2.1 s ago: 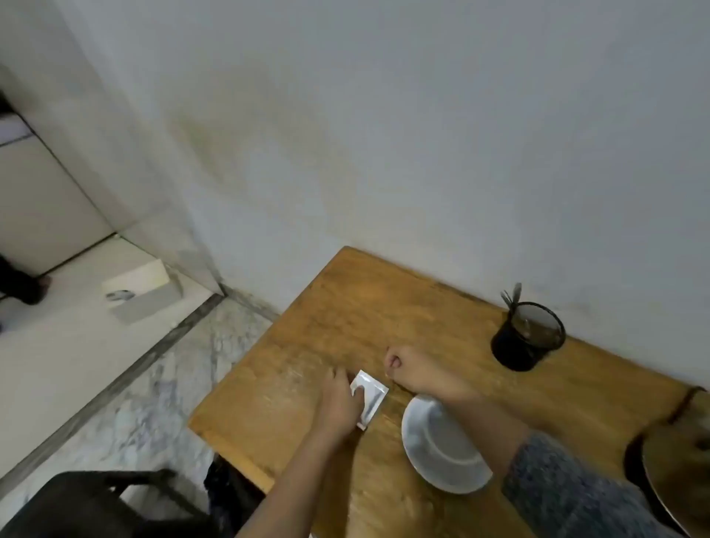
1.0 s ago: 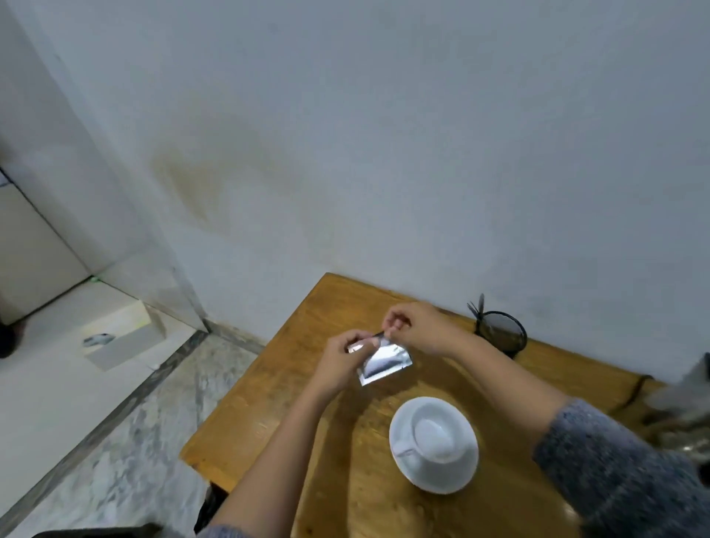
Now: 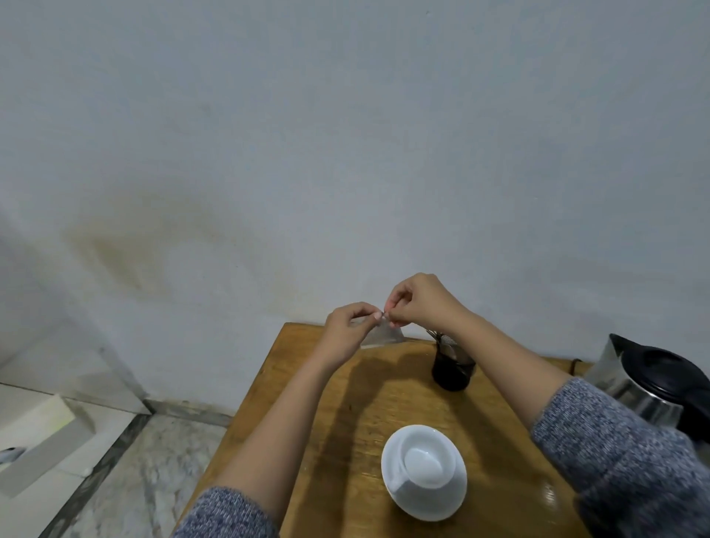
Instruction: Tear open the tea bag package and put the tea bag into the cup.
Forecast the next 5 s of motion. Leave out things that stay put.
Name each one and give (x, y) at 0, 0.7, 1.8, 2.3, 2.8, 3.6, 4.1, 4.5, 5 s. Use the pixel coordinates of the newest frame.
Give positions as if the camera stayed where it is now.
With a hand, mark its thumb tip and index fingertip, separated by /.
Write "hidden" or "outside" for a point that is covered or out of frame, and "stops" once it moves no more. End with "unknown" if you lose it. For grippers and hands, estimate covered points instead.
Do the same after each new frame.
silver foil tea sachet: (380, 332) (355, 342) (294, 321) (284, 390) (340, 379) (451, 435) (434, 436) (426, 434) (424, 434)
narrow foil sachet strip: hidden hidden (325, 396) (320, 478) (325, 473) stops
left hand: (379, 313)/(386, 318) (355, 317)/(360, 322) (290, 301)/(296, 302) (277, 370)/(282, 370) (333, 357)/(338, 356) (438, 420)/(443, 393) (427, 432)/(431, 433) (415, 432)/(418, 433) (412, 431)/(415, 430)
right hand: (394, 314)/(390, 316) (359, 315)/(354, 319) (336, 388)/(334, 395) (334, 456)/(326, 457) (325, 402)/(335, 391) (459, 432)/(454, 433) (447, 436)/(444, 430) (434, 433)/(444, 438) (434, 434)/(444, 442)

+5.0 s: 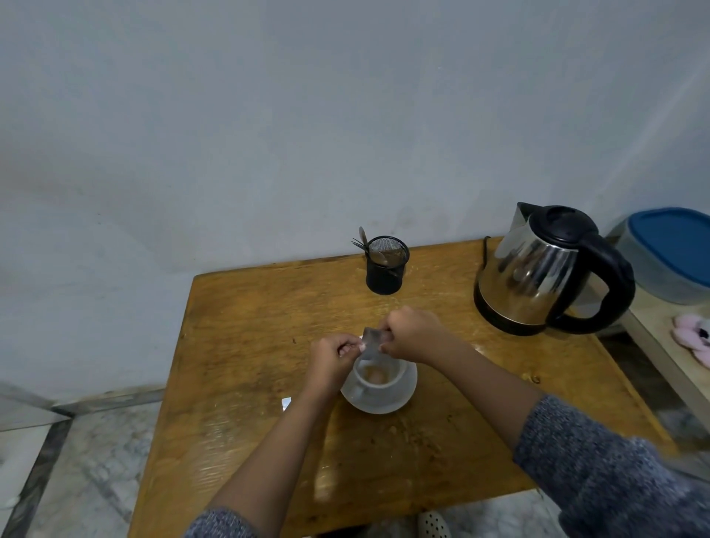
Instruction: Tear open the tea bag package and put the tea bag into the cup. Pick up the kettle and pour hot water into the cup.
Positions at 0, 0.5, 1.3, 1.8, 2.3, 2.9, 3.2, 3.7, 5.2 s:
silver foil tea sachet: (373, 345) (372, 344) (373, 343) (376, 344) (308, 341) (282, 412) stops
steel electric kettle with black handle: (544, 271) (544, 271) (544, 271) (544, 271) (544, 271) (544, 271) (544, 271) (544, 271) (526, 248)
left hand: (361, 346)/(364, 343) (358, 347)/(361, 345) (359, 346)/(362, 345) (362, 349)/(366, 348) (296, 354)/(299, 361) (270, 426)/(272, 427) (275, 434)/(266, 426) (272, 430)/(263, 414) (361, 385)/(364, 378)
right hand: (382, 342)/(393, 346) (377, 341)/(387, 339) (383, 346)/(387, 347) (384, 344)/(385, 348) (321, 335)/(322, 328) (292, 412)/(289, 396) (292, 423)/(289, 402) (331, 366)/(321, 353) (653, 253)/(631, 266)

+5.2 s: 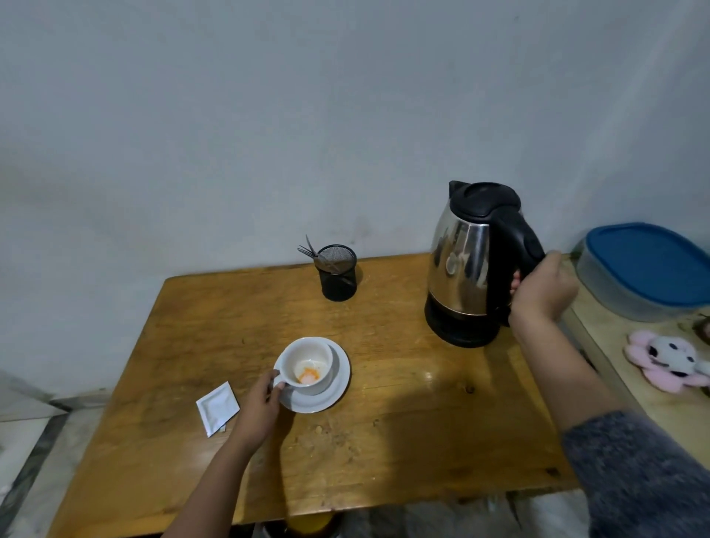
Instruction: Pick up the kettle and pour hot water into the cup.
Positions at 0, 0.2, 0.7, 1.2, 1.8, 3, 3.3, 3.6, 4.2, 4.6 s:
steel electric kettle with black handle: (475, 255) (458, 243) (387, 333) (382, 333) (375, 332) (380, 325) (382, 324) (382, 329) (379, 327) (375, 333)
right hand: (552, 257)/(526, 269) (543, 228)/(511, 250) (390, 256)/(398, 288) (349, 260)/(364, 280) (322, 267)/(338, 280) (323, 260)/(338, 274) (323, 261)/(338, 275) (321, 264)/(337, 273) (317, 263)/(332, 271) (314, 269)/(328, 275)

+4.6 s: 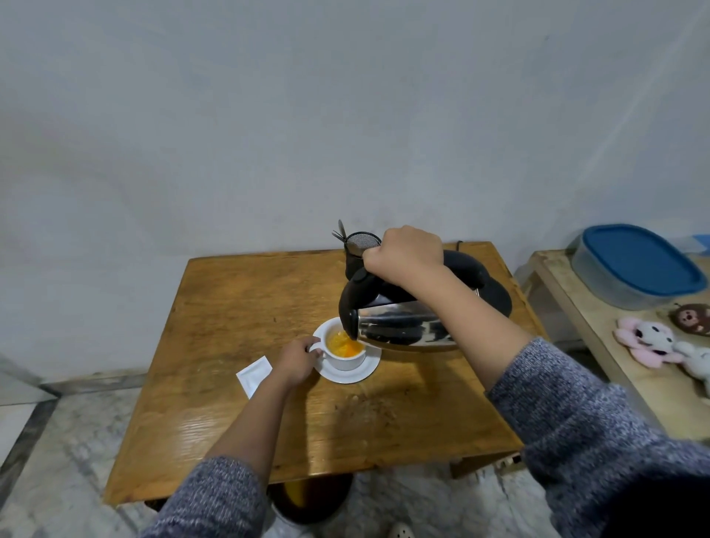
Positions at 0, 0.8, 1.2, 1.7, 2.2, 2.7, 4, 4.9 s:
steel electric kettle with black handle: (408, 313) (413, 314) (411, 313) (413, 310) (411, 312) (439, 308) (489, 266) (499, 263)
right hand: (376, 249)/(387, 255) (377, 249)/(390, 257) (373, 250)/(386, 257) (375, 246)/(388, 256) (380, 246)/(395, 260) (492, 242)/(481, 267) (558, 274)/(541, 276) (440, 237)/(432, 232)

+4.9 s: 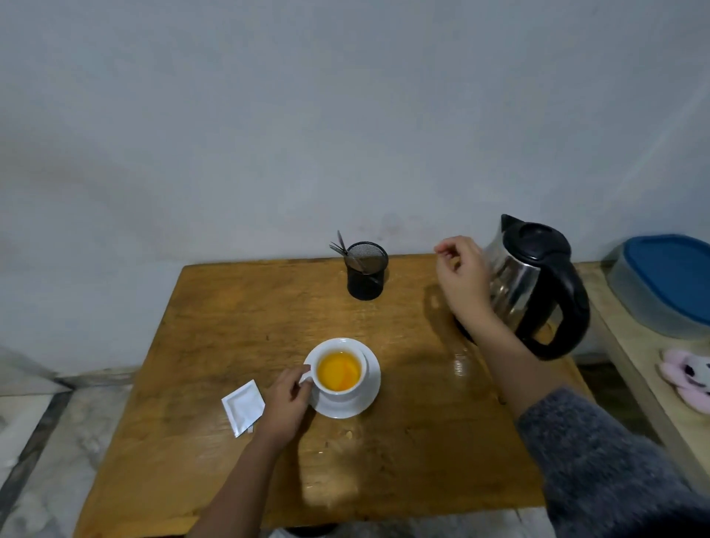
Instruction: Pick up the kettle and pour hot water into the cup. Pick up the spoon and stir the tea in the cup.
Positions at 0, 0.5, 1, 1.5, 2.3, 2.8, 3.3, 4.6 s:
metal spoon: (346, 250) (346, 250) (346, 255) (347, 187) (352, 333) (340, 358) (334, 361) (320, 365)
right hand: (444, 256)/(435, 250) (363, 255)/(359, 258) (358, 259)/(359, 261) (355, 206)/(355, 210) (377, 322)/(375, 321) (351, 339)/(348, 336) (338, 350)/(337, 354) (321, 348)/(323, 362)

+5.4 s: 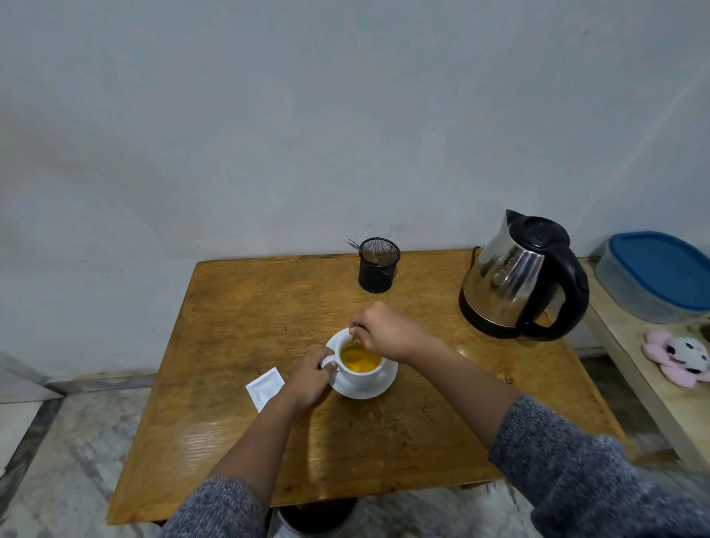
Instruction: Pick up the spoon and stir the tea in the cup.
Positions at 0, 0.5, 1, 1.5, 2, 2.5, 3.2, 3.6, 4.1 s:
metal spoon: (355, 339) (361, 353) (369, 341) (358, 337) (360, 351) (367, 334) (433, 334) (425, 355) (423, 353)
left hand: (336, 360)/(344, 361) (335, 360)/(344, 361) (335, 360)/(343, 357) (334, 360)/(343, 360) (334, 359)/(344, 358) (333, 361)/(341, 354) (333, 361)/(337, 352) (332, 364)/(334, 350) (334, 364)/(329, 344)
right hand: (352, 326)/(355, 338) (360, 334)/(359, 344) (365, 325)/(366, 332) (352, 323)/(353, 331) (354, 333)/(355, 340) (370, 328)/(371, 329) (473, 351)/(464, 347) (439, 383)/(443, 372) (423, 397)/(428, 378)

